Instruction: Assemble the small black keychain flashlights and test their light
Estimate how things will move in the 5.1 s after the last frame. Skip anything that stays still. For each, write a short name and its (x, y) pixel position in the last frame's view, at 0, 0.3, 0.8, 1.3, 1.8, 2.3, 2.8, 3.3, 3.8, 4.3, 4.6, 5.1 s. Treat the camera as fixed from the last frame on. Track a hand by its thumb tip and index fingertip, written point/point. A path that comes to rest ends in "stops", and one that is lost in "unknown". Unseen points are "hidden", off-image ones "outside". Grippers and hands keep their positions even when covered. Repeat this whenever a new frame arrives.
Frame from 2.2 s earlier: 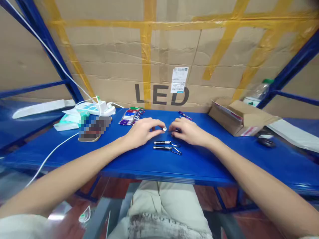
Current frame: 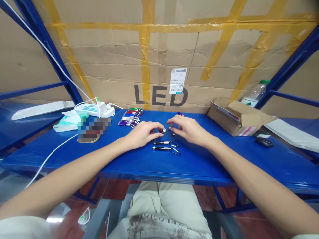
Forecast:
right hand: (172, 128)/(167, 126) (177, 133)/(171, 134) (175, 135)/(168, 133) (169, 128)/(164, 120) (168, 129)/(163, 121) (174, 120)/(168, 115) (173, 128)/(169, 130) (172, 130)/(170, 131) (169, 127)/(167, 128) (167, 128)/(167, 128) (167, 129)/(167, 130) (165, 132)/(168, 131)

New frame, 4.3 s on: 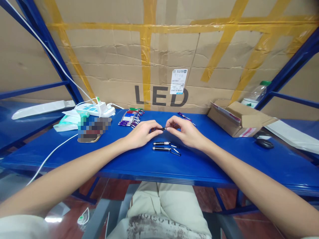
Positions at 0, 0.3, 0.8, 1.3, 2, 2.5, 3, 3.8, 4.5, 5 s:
right hand: (167, 128)/(168, 129) (167, 130)/(167, 130) (165, 132)/(168, 131) (165, 132)/(168, 130) (164, 129)/(167, 131) (165, 130)/(167, 132) (162, 134)/(167, 134) (162, 130)/(166, 132) (164, 130)/(169, 135) (164, 128)/(166, 131)

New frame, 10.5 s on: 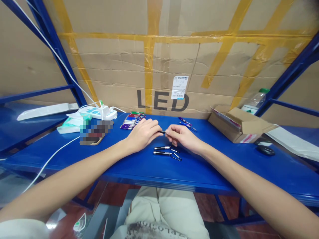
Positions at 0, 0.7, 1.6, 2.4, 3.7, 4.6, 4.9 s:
right hand: (164, 130)/(169, 137) (164, 133)/(169, 137) (165, 133)/(168, 137) (167, 137)/(169, 135) (165, 135)/(167, 137) stops

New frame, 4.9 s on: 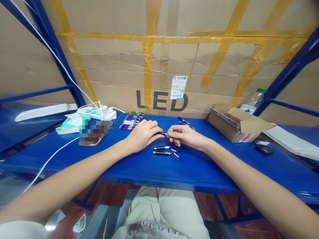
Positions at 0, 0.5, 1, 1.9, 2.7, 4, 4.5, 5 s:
black carabiner clip: hidden hidden hidden (175, 135) (172, 132) (170, 136) stops
right hand: (166, 134)/(170, 137) (165, 133)/(168, 136) (164, 135)/(168, 139) (176, 132)/(179, 132) (174, 132)/(174, 135) (170, 137)/(164, 134) (171, 136)/(166, 137) (170, 137)/(166, 136)

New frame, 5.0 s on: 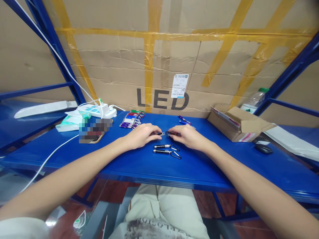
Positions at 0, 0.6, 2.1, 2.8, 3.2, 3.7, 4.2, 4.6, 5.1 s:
small black keychain flashlight: (161, 134) (162, 135) (163, 133) (161, 133) (163, 138) (160, 137) (162, 139) (168, 127) (168, 128)
small flashlight end cap: (163, 133) (164, 135) (165, 133) (164, 133) (169, 137) hidden hidden hidden hidden
left hand: (161, 138)/(162, 134) (162, 136)/(164, 136) (164, 135)/(164, 135) (162, 133)/(161, 132) (160, 138)/(159, 137) (157, 126)/(155, 130) (158, 124)/(157, 127) (155, 114)/(155, 122) (141, 102)/(156, 117)
right hand: (171, 135)/(166, 135) (167, 134)/(162, 134) (167, 132)/(164, 133) (169, 135)/(164, 135) (174, 137)/(169, 137) (165, 138)/(157, 135) (164, 139)/(161, 140) (169, 130)/(168, 127) (169, 127)/(167, 134)

